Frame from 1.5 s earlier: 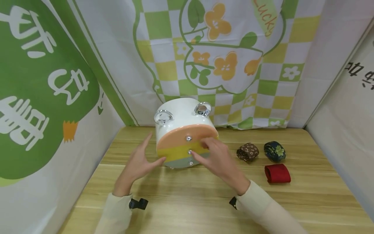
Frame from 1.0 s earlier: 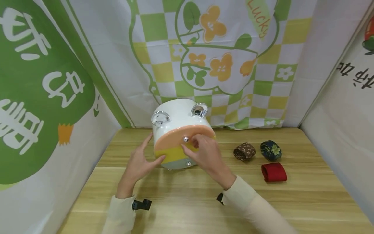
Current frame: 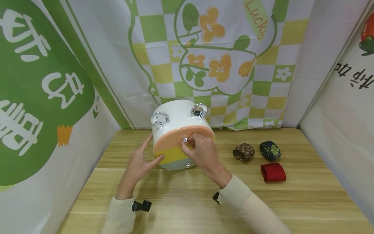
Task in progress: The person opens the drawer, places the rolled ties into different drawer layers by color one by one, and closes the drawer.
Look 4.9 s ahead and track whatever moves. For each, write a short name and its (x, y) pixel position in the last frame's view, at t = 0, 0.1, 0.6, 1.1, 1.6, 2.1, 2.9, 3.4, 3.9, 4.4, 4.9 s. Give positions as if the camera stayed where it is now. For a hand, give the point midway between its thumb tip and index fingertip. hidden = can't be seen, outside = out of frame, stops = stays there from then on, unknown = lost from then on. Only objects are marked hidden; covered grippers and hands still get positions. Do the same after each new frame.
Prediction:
orange drawer with silver knob: (183, 138) (183, 138) (184, 140) (185, 143) (186, 145) (187, 149) (188, 152) stops
right hand: (181, 143) (181, 144) (182, 147) (184, 151) (186, 156) (186, 161) (188, 166) (189, 170) (211, 171) (242, 174) (266, 178)

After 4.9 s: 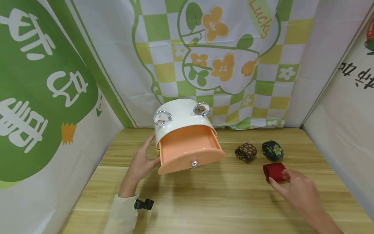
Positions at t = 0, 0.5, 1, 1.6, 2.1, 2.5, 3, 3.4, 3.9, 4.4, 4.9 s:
rolled red tie: (275, 172) (276, 173) (275, 173) (274, 173) (274, 173) (273, 171) (271, 163) (264, 151) (244, 138) (222, 132) (204, 132)
right hand: (269, 178) (273, 176) (270, 178) (269, 177) (269, 176) (267, 175) (265, 169) (258, 156) (240, 142) (220, 139) (202, 139)

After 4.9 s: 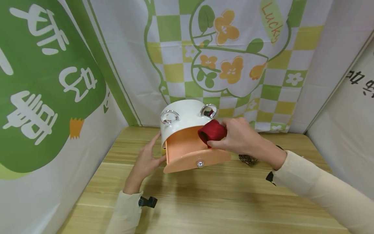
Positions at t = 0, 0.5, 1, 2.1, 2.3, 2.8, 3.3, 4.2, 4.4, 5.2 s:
rolled red tie: (212, 133) (198, 136) (194, 137) (197, 142) stops
right hand: (209, 139) (196, 143) (192, 145) (197, 147) (196, 148) (196, 144) (202, 135) (201, 166) (197, 169) (196, 168)

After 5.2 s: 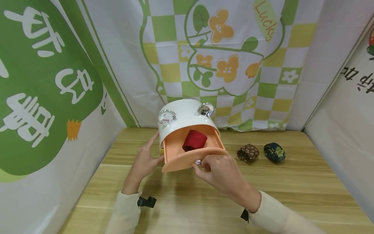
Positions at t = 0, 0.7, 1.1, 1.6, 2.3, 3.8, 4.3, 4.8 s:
orange drawer with silver knob: (194, 153) (194, 152) (194, 149) (192, 144) (190, 139) (190, 136) stops
right hand: (193, 167) (195, 165) (194, 160) (193, 154) (191, 148) (189, 142) (188, 145) (193, 155)

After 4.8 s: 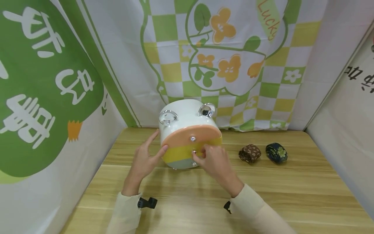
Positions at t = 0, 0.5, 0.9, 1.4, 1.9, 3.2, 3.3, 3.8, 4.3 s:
right hand: (194, 156) (191, 158) (189, 157) (189, 157) (189, 157) (191, 160) (191, 161) (192, 163) (192, 164)

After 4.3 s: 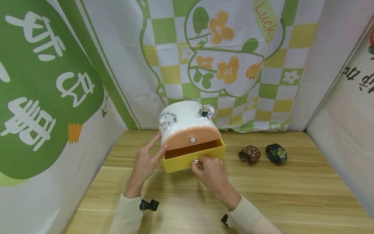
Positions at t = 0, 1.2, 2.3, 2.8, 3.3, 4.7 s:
yellow drawer with silver knob: (193, 157) (194, 159) (194, 161) (195, 162) stops
right hand: (192, 166) (192, 170) (193, 173) (194, 175) (195, 179) (218, 181)

